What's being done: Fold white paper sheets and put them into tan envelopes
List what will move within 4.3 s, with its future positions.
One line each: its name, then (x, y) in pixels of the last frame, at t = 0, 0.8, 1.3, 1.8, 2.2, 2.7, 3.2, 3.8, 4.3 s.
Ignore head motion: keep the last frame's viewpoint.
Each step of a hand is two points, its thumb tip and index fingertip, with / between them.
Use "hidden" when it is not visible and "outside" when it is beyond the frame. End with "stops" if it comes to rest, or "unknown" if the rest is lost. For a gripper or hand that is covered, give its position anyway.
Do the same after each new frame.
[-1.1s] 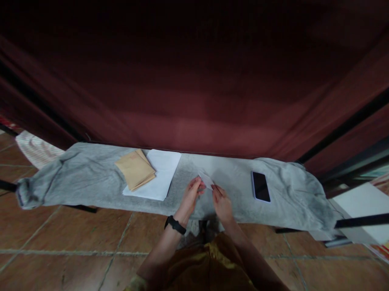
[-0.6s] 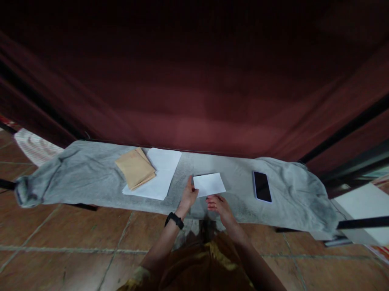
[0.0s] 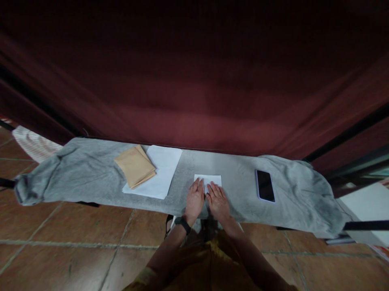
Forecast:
left hand: (202, 191)/(203, 181) (201, 190)/(197, 178) (206, 190)/(205, 178) (202, 189)/(199, 179) (197, 192)/(195, 181) (206, 208)/(203, 192) (206, 211)/(200, 194) (210, 201)/(211, 189) (210, 192)/(209, 181)
right hand: (209, 196)/(207, 186) (217, 193)/(217, 182) (213, 189)/(214, 180) (210, 188)/(211, 179) (212, 188)/(214, 178) (208, 190)/(207, 181) (212, 203)/(212, 190) stops

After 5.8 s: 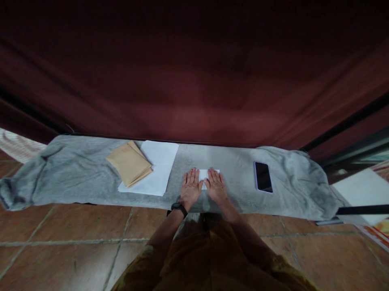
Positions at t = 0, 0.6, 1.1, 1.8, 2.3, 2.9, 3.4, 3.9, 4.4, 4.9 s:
left hand: (201, 182)/(198, 171) (202, 182)/(198, 172) (201, 182)/(198, 171) (198, 183)/(194, 172) (198, 185)/(196, 173) (207, 197)/(205, 183) (202, 196)/(204, 183) (203, 196)/(200, 182) (198, 194)/(194, 182) (219, 188)/(214, 176)
right hand: (206, 181)/(208, 171) (216, 182)/(219, 172) (220, 181)/(222, 172) (212, 184)/(215, 174) (215, 184)/(217, 174) (215, 185)/(217, 174) (205, 192)/(204, 181) (211, 193)/(213, 181) (215, 193)/(218, 181) (218, 193)/(217, 181)

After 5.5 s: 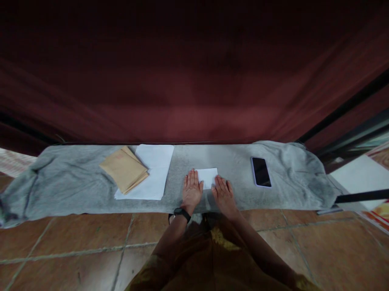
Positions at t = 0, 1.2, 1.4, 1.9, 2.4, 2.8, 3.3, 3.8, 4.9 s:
left hand: (201, 183)/(196, 172) (200, 183)/(196, 172) (200, 183)/(194, 172) (194, 193)/(195, 183) (191, 190)/(197, 185) (194, 177)/(193, 180) (193, 185)/(193, 175) (200, 186)/(201, 175) (209, 183)/(207, 173)
right hand: (213, 189)/(215, 178) (210, 181)/(213, 171) (212, 181)/(215, 171) (220, 185)/(216, 175) (216, 189)/(212, 180) (221, 176)/(219, 178) (216, 171)/(216, 166) (204, 181)/(201, 174) (214, 181)/(215, 172)

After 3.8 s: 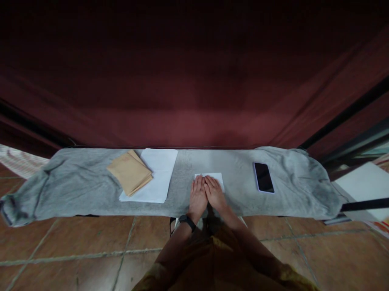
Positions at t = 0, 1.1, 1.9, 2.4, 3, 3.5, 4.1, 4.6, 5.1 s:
left hand: (203, 190)/(204, 179) (212, 187)/(210, 177) (202, 188)/(203, 176) (205, 186)/(202, 175) (199, 188)/(193, 178) (214, 195)/(208, 183) (204, 196)/(201, 184) (210, 189)/(206, 178) (209, 186)/(203, 175)
right hand: (207, 185)/(204, 178) (217, 186)/(218, 176) (204, 184)/(203, 177) (213, 185)/(214, 175) (218, 185)/(220, 175) (218, 185)/(221, 175) (208, 187)/(207, 177) (215, 187)/(216, 177) (214, 185)/(216, 176)

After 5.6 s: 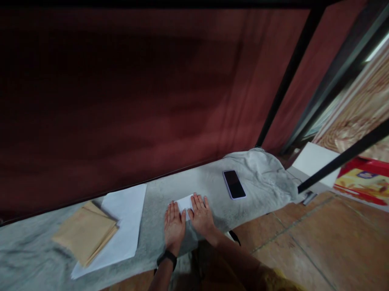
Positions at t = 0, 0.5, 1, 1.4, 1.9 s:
left hand: (183, 214)/(175, 205) (184, 214)/(178, 203) (184, 214)/(176, 204) (179, 219)/(178, 205) (177, 221)/(169, 211)
right hand: (189, 211)/(192, 198) (189, 211)/(192, 199) (190, 210)/(193, 198) (177, 215)/(178, 204) (192, 212)/(192, 199)

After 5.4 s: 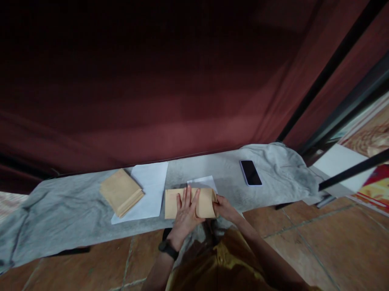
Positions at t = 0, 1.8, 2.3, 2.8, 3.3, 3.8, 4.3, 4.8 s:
folded white paper sheet: (202, 185) (202, 185) (200, 187) (200, 187) (204, 186) (208, 197) (207, 197) hidden
tan envelope: (190, 203) (191, 216) (170, 223) (172, 222) (174, 221) (177, 221) (189, 215) (192, 213)
left hand: (203, 215)/(198, 192) (191, 228)/(194, 204) (173, 231)/(164, 211) (175, 230)/(166, 210) (178, 230)/(169, 207) (182, 231)/(175, 207) (192, 227)/(190, 202) (195, 223)/(193, 199)

